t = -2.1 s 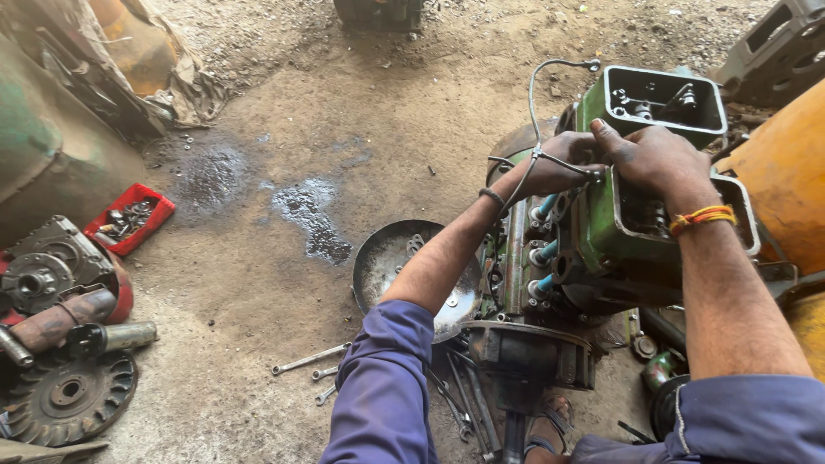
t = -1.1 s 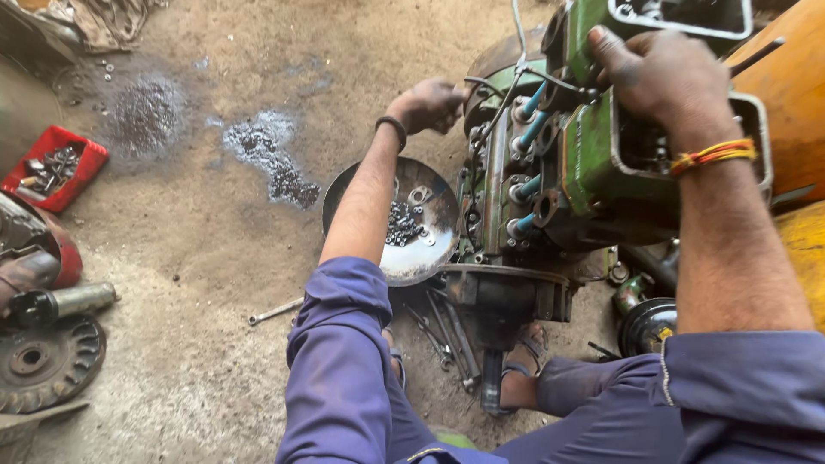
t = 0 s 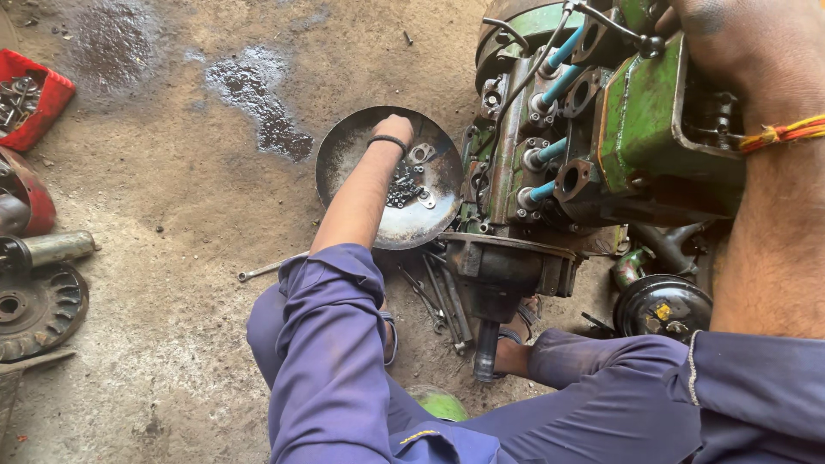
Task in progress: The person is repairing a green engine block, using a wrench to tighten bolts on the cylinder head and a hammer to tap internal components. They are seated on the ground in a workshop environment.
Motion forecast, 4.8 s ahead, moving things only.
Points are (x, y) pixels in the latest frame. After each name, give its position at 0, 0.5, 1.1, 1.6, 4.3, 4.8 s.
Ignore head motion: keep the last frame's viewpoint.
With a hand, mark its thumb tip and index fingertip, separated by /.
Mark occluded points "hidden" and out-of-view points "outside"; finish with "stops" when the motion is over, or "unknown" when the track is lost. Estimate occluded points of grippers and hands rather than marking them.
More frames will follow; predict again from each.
left hand: (406, 134)/(405, 131) (443, 78)/(442, 76) (572, 16)/(557, 42) (755, 71)/(731, 70) (304, 254)/(297, 269) (350, 233)/(343, 233)
right hand: outside/(665, 30) outside/(681, 8) outside outside unknown

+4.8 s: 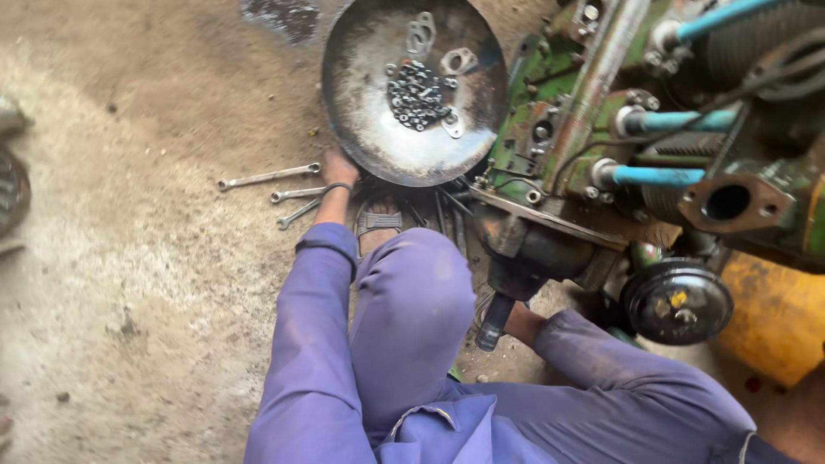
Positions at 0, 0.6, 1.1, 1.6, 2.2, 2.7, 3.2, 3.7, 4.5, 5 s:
metal-handled hammer: hidden (242, 69) outside outside outside outside (799, 303) (824, 339) outside outside
left hand: (357, 151)/(349, 150) (276, 111)/(262, 113) unknown

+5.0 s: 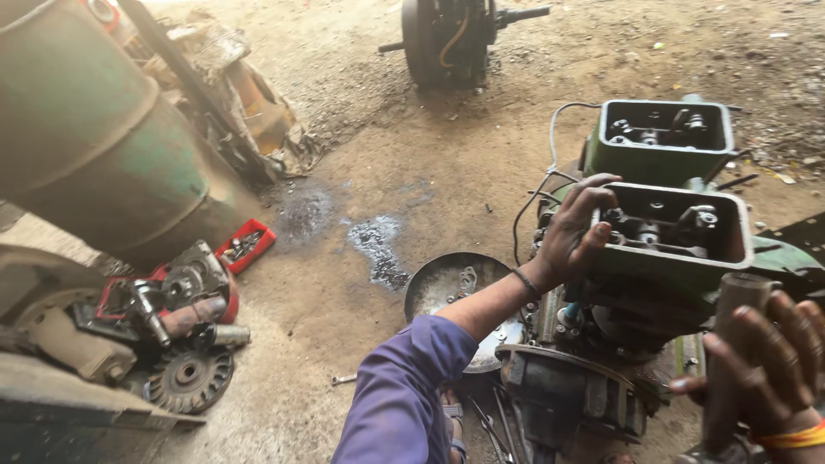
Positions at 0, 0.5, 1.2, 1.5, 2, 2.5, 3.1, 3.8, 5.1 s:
metal-handled hammer: (732, 367) (682, 352) (690, 358) (700, 368) outside (754, 384) (767, 388) outside (810, 367)
left hand: (606, 225)/(611, 204) (613, 225)/(612, 206) (612, 227)/(612, 207) (614, 226)/(613, 206) (605, 235)/(610, 215) (605, 234)/(611, 214) (605, 233)/(614, 209) (603, 230)/(612, 189) (615, 239)/(603, 174)
right hand: (668, 384)/(709, 336) (647, 378)/(658, 337) (656, 380)/(667, 338) (642, 369)/(673, 334) outside/(824, 387) (803, 360)/(729, 369) (823, 356)/(745, 368) outside/(817, 317) outside/(792, 333)

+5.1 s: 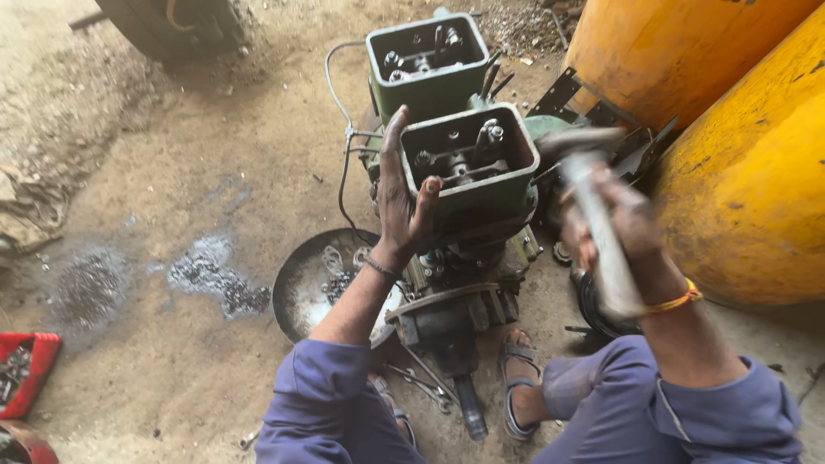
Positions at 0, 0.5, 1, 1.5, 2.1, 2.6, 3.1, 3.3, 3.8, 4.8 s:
metal-handled hammer: (596, 213) (697, 98) (727, 26) (599, 52) (577, 60) (557, 67) (620, 206) (634, 202) (593, 218) (465, 239)
left hand: (434, 178)/(396, 114) (434, 178)/(398, 115) (433, 179)/(403, 116) (433, 178)/(404, 117) (434, 179)/(405, 118) (434, 180)/(405, 120) (432, 180)/(403, 121) (433, 182)/(403, 126) (432, 182)/(401, 123) (477, 253)/(468, 235)
right hand: (612, 165)/(578, 192) (650, 111)/(636, 120) (676, 23)/(678, 40) (584, 63)/(587, 88) (566, 85)/(581, 41) (546, 96)/(554, 59) (634, 164)/(598, 185) (656, 166)/(616, 179) (600, 187)/(562, 206) (478, 279)/(479, 222)

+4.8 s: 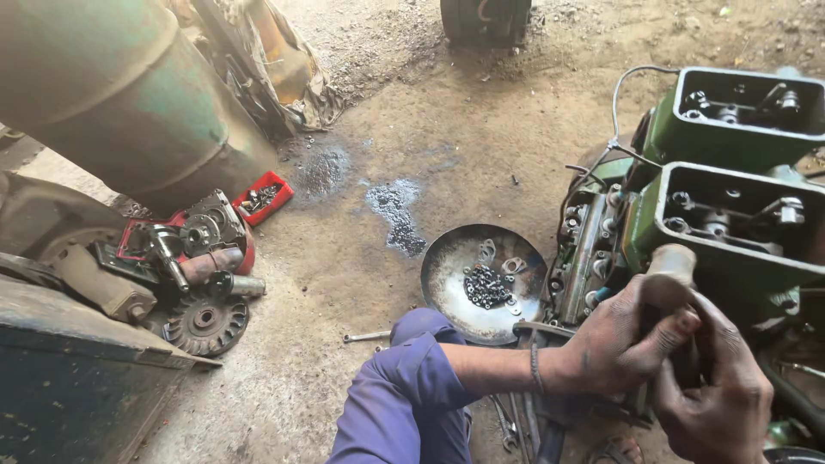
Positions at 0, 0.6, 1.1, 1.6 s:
metal-handled hammer: (673, 303) (594, 271) (583, 269) (460, 190)
left hand: (685, 322)/(677, 302) (573, 203)/(610, 229) (603, 201)/(629, 241) (452, 170)/(454, 170)
right hand: (659, 348)/(699, 297) (768, 299)/(783, 286) (777, 278)/(791, 252) (801, 283)/(776, 281)

